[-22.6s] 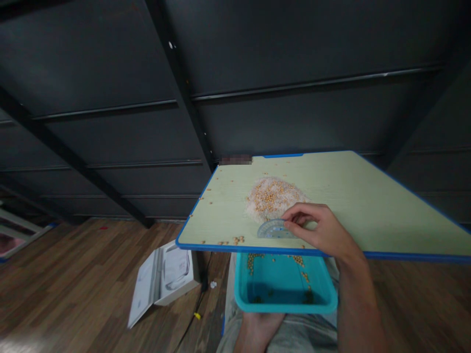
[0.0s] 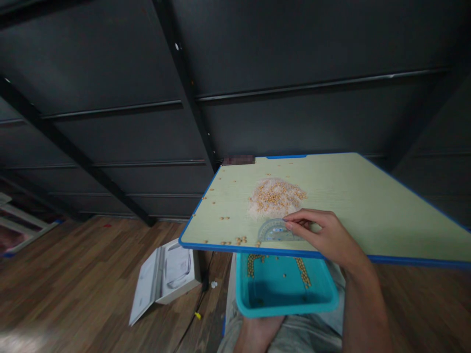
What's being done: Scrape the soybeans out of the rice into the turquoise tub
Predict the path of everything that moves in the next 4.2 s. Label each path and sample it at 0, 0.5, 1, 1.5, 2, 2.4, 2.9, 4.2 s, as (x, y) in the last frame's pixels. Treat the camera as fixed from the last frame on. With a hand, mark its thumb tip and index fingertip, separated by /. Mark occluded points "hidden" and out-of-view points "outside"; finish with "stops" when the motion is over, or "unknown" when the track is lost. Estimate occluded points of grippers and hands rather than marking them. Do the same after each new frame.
clear plastic protractor: (278, 231) (278, 234) (276, 227) (268, 231) (268, 232) (263, 236) (260, 236) (236, 185)
turquoise plastic tub: hidden hidden (283, 281) (280, 282) (272, 279) (265, 281) hidden (243, 277)
right hand: (287, 224)/(284, 225) (286, 228)/(283, 228) (284, 223)/(281, 222) (277, 227)/(274, 229) (279, 227)/(277, 229) (274, 229)/(271, 230) (271, 229)/(268, 231) (248, 180)/(239, 175)

